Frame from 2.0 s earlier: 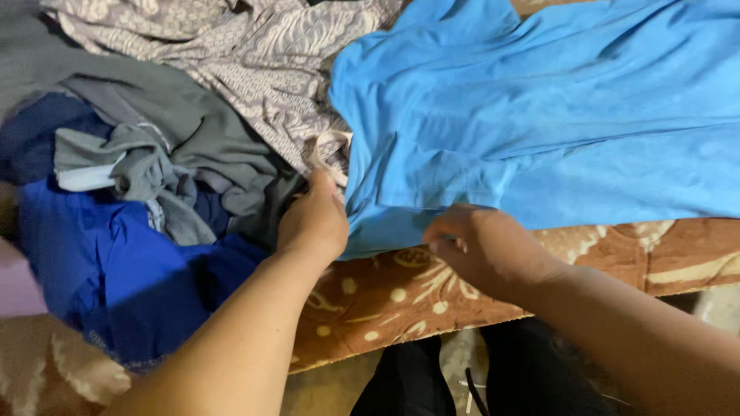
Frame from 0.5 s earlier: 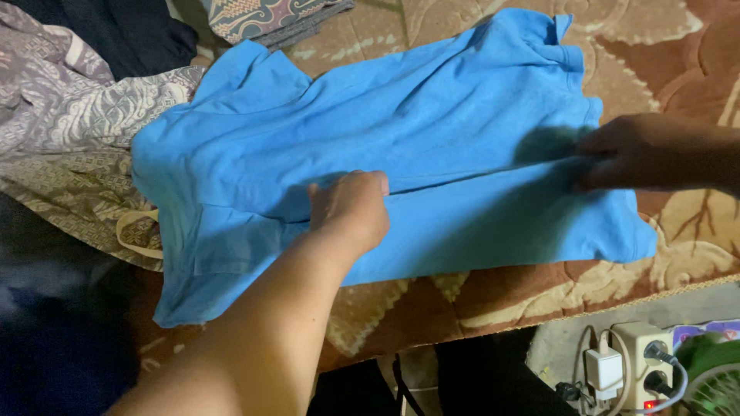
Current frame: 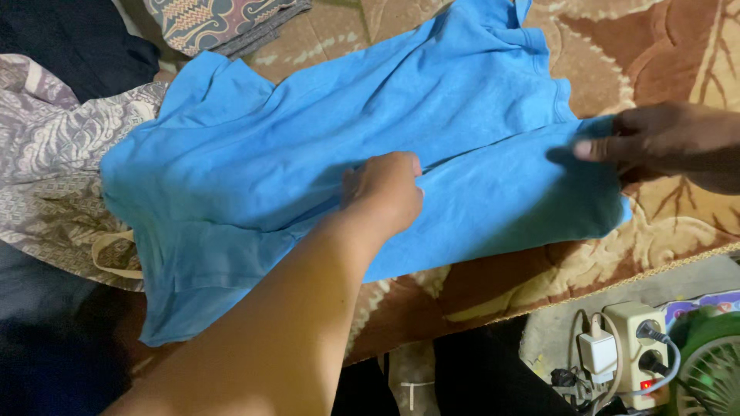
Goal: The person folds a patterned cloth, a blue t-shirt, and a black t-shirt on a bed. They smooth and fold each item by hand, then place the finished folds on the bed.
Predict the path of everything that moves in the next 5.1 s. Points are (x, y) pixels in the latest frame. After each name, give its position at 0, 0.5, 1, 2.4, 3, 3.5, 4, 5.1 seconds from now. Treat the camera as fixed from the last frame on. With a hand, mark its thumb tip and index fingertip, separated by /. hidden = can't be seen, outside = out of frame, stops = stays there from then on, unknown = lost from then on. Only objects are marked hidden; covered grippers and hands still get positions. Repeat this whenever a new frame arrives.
blue t-shirt: (358, 162) (351, 162) (382, 170) (387, 146) (348, 164) (336, 207) (353, 219) (353, 207)
left hand: (416, 192)/(414, 174) (420, 183)/(417, 168) (305, 106)/(311, 73) (272, 67)/(259, 60) (257, 135)/(251, 119) (263, 228)/(270, 221) (290, 249)/(299, 244) (465, 207)/(490, 182)
right hand: (587, 149)/(603, 151) (591, 149)/(611, 135) (537, 12)/(524, 31) outside (474, 30)/(472, 21) (545, 142)/(543, 136) (576, 177)/(590, 160) (536, 79)/(556, 80)

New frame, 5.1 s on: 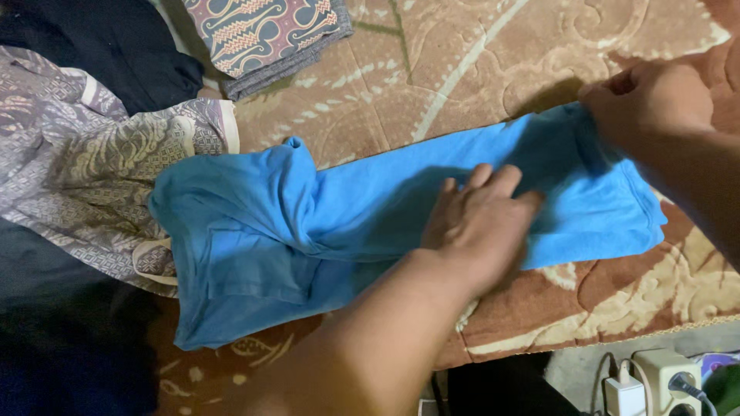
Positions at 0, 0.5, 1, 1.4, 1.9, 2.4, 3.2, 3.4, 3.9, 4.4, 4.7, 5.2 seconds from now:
blue t-shirt: (393, 214) (408, 216) (409, 216) (368, 227) (374, 218) (318, 237) (320, 242) (312, 241) (246, 267) (201, 271) (209, 271) (227, 248)
left hand: (514, 223)/(541, 200) (549, 247)/(567, 229) (548, 234)/(556, 223) (455, 219)/(464, 209) (138, 224)/(113, 199) (114, 224)/(114, 224) (222, 321)/(227, 298) (187, 329)/(192, 315) (140, 313)/(131, 303) (88, 312)/(74, 306) (94, 317)/(75, 317) (104, 343)/(75, 336)
right hand: (586, 100)/(606, 102) (636, 79)/(633, 106) (642, 107)/(647, 132) (529, 187)/(530, 177) (259, 207)/(270, 207) (236, 313)/(240, 298) (282, 295)/(294, 286) (288, 293)/(297, 287) (182, 313)/(214, 279) (155, 284)/(186, 255) (177, 273)/(184, 255) (253, 274)/(243, 247)

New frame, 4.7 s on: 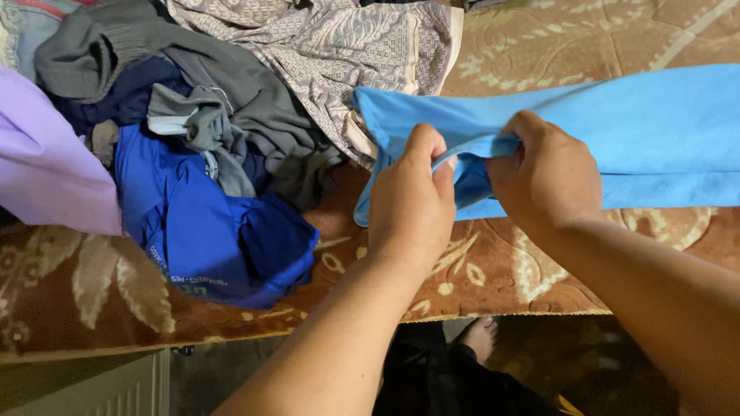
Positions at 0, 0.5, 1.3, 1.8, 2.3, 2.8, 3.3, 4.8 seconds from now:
blue t-shirt: (613, 139) (638, 123) (623, 167) (625, 169) (542, 166) (530, 169) (593, 149) outside
left hand: (452, 160)/(437, 155) (433, 192)/(426, 173) (447, 175)/(446, 185) (418, 172)/(410, 171) (385, 156)/(397, 132) (371, 140)/(363, 127) (413, 59)/(413, 70) (709, 257)/outside
right hand: (500, 155)/(507, 142) (560, 181)/(564, 151) (532, 222)/(531, 207) (530, 164)/(534, 166) (407, 248)/(409, 179) (416, 242)/(398, 184) (514, 129)/(464, 138) outside

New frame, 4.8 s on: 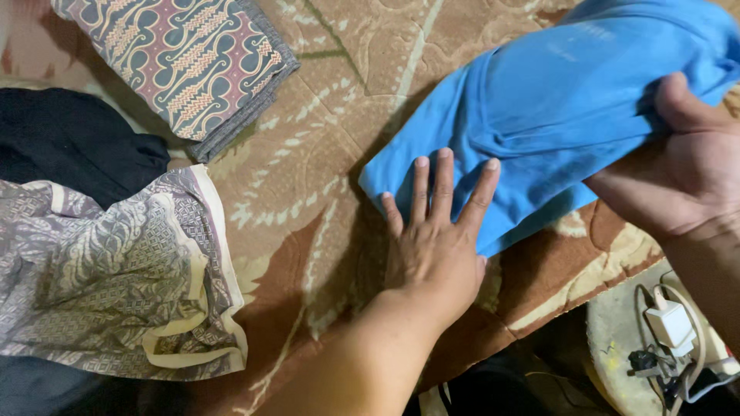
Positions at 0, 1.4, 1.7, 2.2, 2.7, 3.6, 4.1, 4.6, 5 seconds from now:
blue t-shirt: (543, 116) (532, 161) (532, 158) (519, 165) (450, 27) (403, 145) (402, 138) (399, 129) (397, 139)
left hand: (471, 259)/(491, 166) (393, 162)/(384, 159) (413, 165)/(397, 154) (441, 162)/(448, 163) (342, 27)/outside (380, 251)/(360, 223) (483, 234)/(483, 230) (476, 233)/(482, 216) (368, 227)/(348, 220)
right hand: (657, 83)/(593, 85) (478, 258)/(479, 263) (514, 225)/(511, 234) (531, 180)/(510, 173) outside/(501, 18) (489, 201)/(497, 203) (443, 52)/(458, 68) (465, 32)/(481, 28) (409, 69)/(408, 58)

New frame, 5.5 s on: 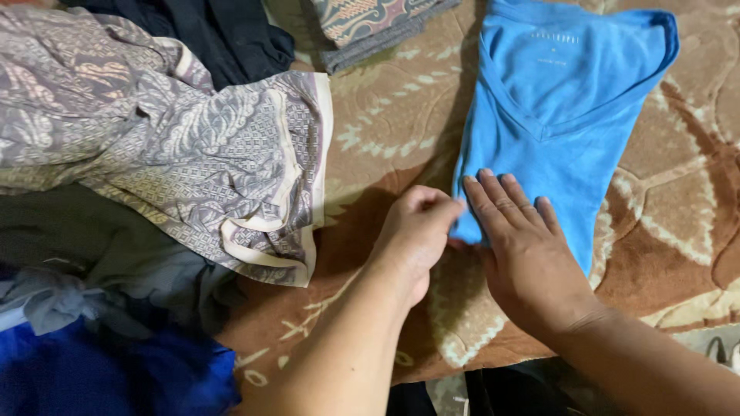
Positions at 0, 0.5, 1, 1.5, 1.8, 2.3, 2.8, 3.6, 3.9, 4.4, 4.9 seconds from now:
blue t-shirt: (549, 133) (162, 254) outside outside outside outside outside stops
black t-shirt: (220, 37) (220, 37) (220, 37) (220, 37) (220, 37) (220, 37) (159, 10) outside outside outside outside
beige and mauve patterned garment: (168, 139) (168, 139) (168, 139) (168, 139) (168, 139) (168, 139) (197, 121) outside outside outside outside
left hand: (460, 194)/(452, 201) (268, 176)/(363, 177) outside/(7, 31) outside outside (197, 8)/outside (185, 46)/(179, 45) outside outside outside outside
right hand: (479, 246)/(463, 175) (270, 317)/(273, 244) (173, 36)/(228, 69) outside outside outside outside/(268, 22) (51, 93)/(102, 122) outside outside outside

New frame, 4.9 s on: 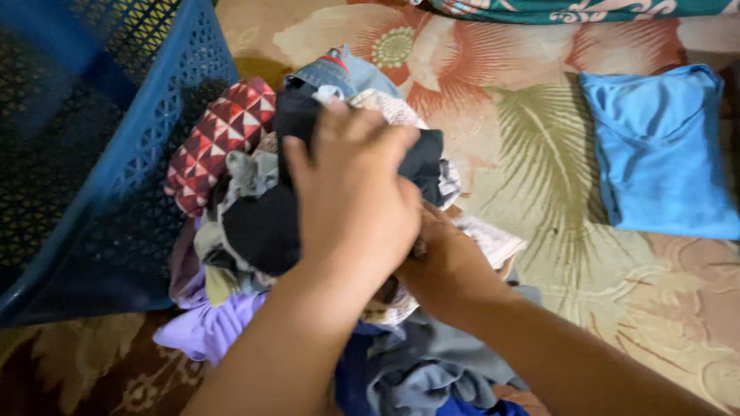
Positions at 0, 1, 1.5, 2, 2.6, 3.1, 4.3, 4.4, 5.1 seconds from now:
blue t-shirt: (661, 153) (597, 157) (590, 167) (594, 158) (657, 153) stops
black t-shirt: (312, 173) (570, 174) (570, 174) (570, 174) (560, 232) (679, 193) outside outside hidden
beige and mauve patterned garment: (445, 225) (418, 182) stops
left hand: (390, 183)/(391, 135) (567, 224)/(550, 236) (562, 232)/(552, 237) (557, 259)/(542, 254) (558, 237)/(522, 199) (620, 237)/(602, 220) unknown
right hand: (397, 250)/(394, 204) (630, 223)/(645, 205) (647, 220)/(653, 229) (638, 223)/(644, 218) (602, 213)/(585, 211) outside unknown

